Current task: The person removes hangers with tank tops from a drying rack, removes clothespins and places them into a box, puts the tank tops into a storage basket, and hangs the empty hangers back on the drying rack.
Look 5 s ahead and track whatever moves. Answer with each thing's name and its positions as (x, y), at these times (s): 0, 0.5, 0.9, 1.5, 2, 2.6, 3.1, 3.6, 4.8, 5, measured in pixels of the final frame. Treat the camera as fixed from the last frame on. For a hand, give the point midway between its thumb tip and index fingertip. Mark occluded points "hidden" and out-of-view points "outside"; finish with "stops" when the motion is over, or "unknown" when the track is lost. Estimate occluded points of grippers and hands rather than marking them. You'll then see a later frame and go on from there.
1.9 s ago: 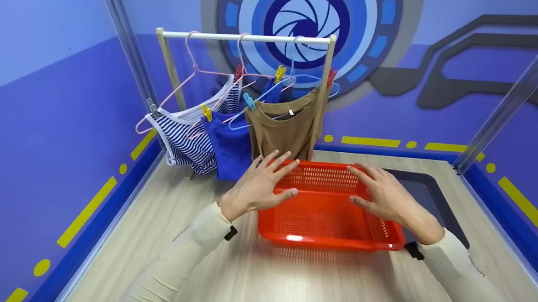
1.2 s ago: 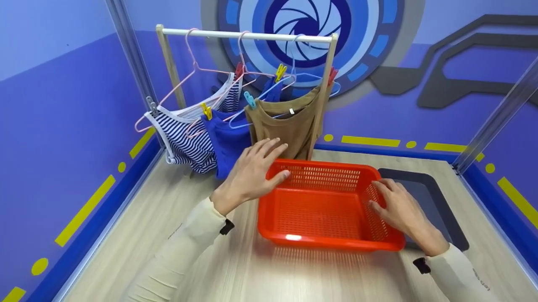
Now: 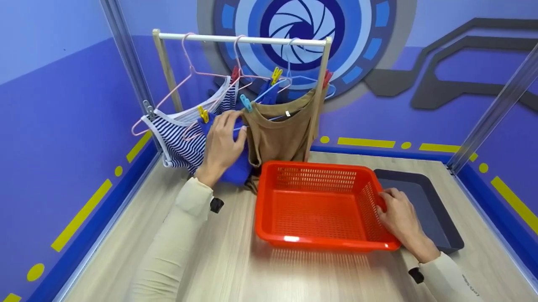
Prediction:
light blue wire hanger: (288, 86) (288, 86) (288, 85) (288, 85) (286, 85) (276, 77) (273, 80) (261, 86) (293, 92) (306, 102)
brown tank top: (280, 136) (280, 136) (281, 136) (283, 137) (280, 137) (275, 134) (269, 138) (263, 143) (272, 153) (280, 161)
red clothespin: (327, 78) (327, 78) (327, 77) (323, 75) (319, 73) (312, 65) (312, 67) (303, 65) (348, 76) (360, 89)
light blue clothespin: (245, 103) (245, 103) (250, 106) (253, 108) (249, 104) (238, 100) (230, 107) (217, 116) (228, 134) (241, 138)
left hand: (247, 122) (245, 117) (252, 118) (257, 121) (253, 118) (243, 114) (235, 121) (224, 130) (234, 147) (245, 151)

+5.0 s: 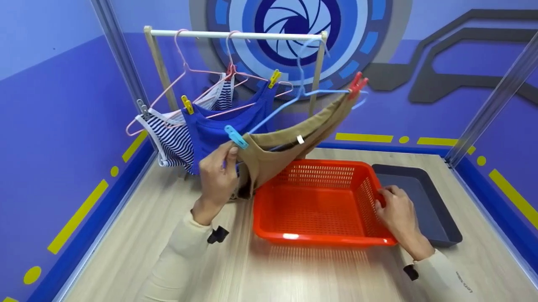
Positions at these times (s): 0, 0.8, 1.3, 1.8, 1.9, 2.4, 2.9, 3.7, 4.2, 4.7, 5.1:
light blue wire hanger: (302, 99) (327, 142) (332, 157) (328, 164) (328, 164) (328, 165) (328, 165) (328, 164) (329, 166) stops
brown tank top: (276, 160) (293, 176) (295, 179) stops
red clothespin: (356, 85) (372, 140) (371, 160) (370, 162) (370, 162) (371, 163) (371, 162) (371, 165) (372, 167) stops
light blue clothespin: (236, 137) (268, 158) (278, 169) (274, 178) stops
left hand: (241, 149) (270, 169) (277, 182) (275, 189) (275, 190) stops
right hand: (380, 198) (381, 199) (381, 199) (380, 199) (380, 199) (381, 182) (376, 158) (377, 162) (379, 164) (382, 163) (384, 163)

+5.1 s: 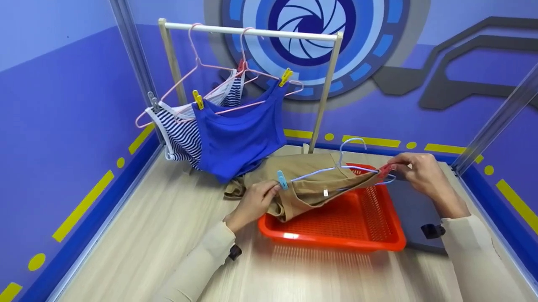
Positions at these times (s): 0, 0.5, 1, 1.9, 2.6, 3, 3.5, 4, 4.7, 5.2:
brown tank top: (301, 182) (302, 183) (302, 182) (302, 183) (303, 183) (302, 182) (302, 183) (302, 182) (301, 184) (290, 194)
red clothespin: (385, 170) (385, 171) (386, 172) (408, 167) (404, 197) (396, 201) stops
right hand: (393, 168) (393, 168) (394, 168) (411, 164) (402, 192) (398, 200) (407, 184) (399, 178) (327, 189) (291, 179)

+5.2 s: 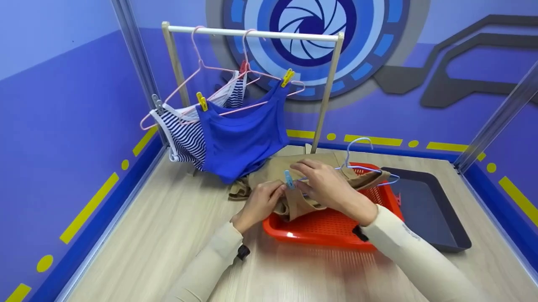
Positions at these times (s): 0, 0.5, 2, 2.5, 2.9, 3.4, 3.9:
light blue wire hanger: (346, 169) (346, 169) (346, 166) (333, 169) (345, 168) stops
brown tank top: (293, 193) (294, 192) (294, 189) (303, 180) stops
light blue clothespin: (289, 180) (289, 177) (297, 174) (342, 166) (391, 162) (421, 156) (420, 168)
right hand: (295, 178) (289, 178) (297, 177) (341, 170) (393, 165) (420, 154) (419, 164)

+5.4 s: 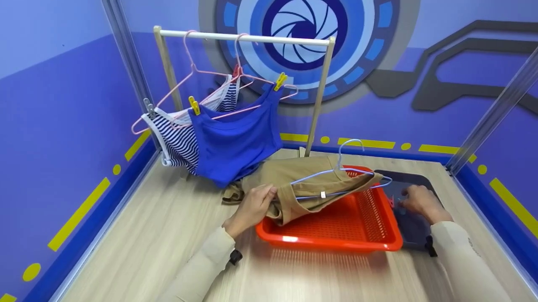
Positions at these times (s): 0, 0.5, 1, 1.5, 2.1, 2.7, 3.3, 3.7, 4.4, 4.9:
right hand: (403, 201) (404, 189) (401, 177) (385, 176) (374, 178) (377, 180) (386, 181) (392, 182) (388, 190) (384, 182)

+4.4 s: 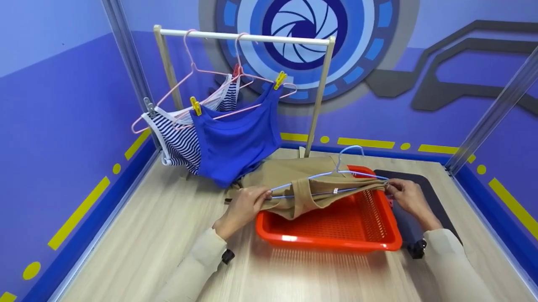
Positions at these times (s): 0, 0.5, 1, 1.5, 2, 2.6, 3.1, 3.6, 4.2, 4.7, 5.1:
left hand: (274, 197) (274, 197) (277, 189) (296, 187) (294, 186) (289, 185) (271, 185) (264, 186) (252, 187) (253, 202) (252, 183)

